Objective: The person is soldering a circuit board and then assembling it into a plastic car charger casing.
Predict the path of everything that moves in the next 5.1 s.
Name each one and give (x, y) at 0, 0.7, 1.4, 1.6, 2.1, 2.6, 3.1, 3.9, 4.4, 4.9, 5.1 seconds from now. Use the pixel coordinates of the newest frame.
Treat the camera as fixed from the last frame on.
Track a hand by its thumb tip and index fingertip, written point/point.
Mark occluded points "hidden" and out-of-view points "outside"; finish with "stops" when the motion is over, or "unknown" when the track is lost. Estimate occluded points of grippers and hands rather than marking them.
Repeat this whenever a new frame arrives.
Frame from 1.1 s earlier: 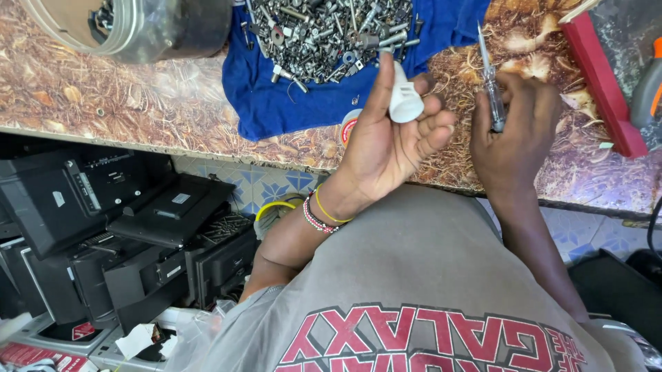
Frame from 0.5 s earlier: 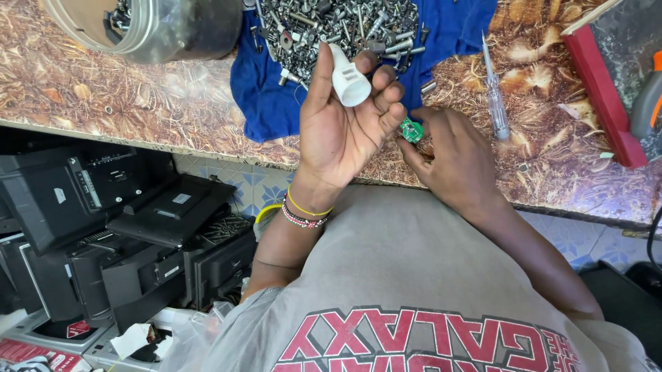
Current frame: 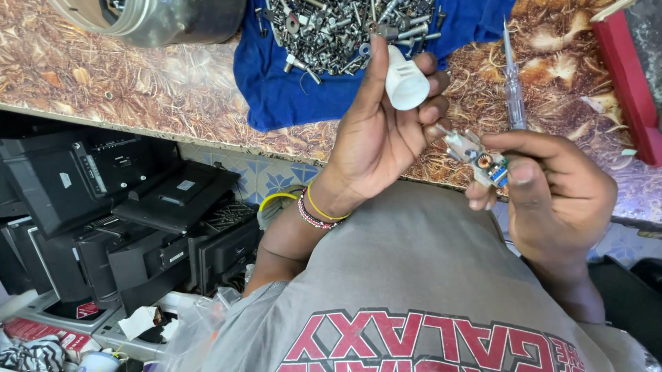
white plastic car charger casing: (403, 79) (433, 92) (415, 110) (419, 109) (427, 119) (435, 127) (425, 113) (399, 102) (421, 112) (420, 101) (422, 99)
small circuit board with USB ports: (479, 159) (488, 138) (488, 128) (495, 131) (501, 133) (496, 155) (513, 170) (522, 171) (472, 167) (443, 146) (446, 138)
left hand: (376, 45)/(428, 69) (415, 68)/(462, 73) (403, 101)/(457, 87) (408, 105)/(456, 88) (423, 140)/(459, 89) (427, 150)/(463, 103) (393, 112)/(450, 91) (367, 94)/(429, 84) (396, 106)/(451, 88) (399, 96)/(449, 85) (406, 94)/(451, 81)
right hand: (511, 167)/(491, 138) (482, 154)/(491, 122) (502, 151)/(515, 108) (501, 154)/(520, 114) (496, 153)/(514, 111) (483, 179)/(525, 137) (520, 194)/(575, 169) (531, 188)/(582, 164) (462, 193)/(512, 169) (429, 171)/(461, 137) (430, 167)/(464, 131)

